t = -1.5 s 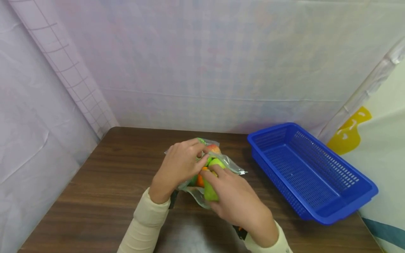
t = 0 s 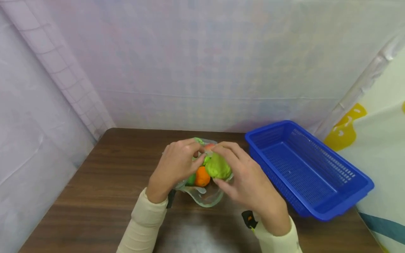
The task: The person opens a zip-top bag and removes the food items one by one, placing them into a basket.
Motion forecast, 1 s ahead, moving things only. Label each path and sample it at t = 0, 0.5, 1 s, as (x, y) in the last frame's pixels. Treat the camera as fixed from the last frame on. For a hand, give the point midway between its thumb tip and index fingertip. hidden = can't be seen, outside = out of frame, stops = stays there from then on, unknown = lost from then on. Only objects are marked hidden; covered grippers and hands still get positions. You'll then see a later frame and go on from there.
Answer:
light green chayote: (218, 166) (226, 158) (239, 137)
right hand: (211, 165) (220, 155) (234, 139)

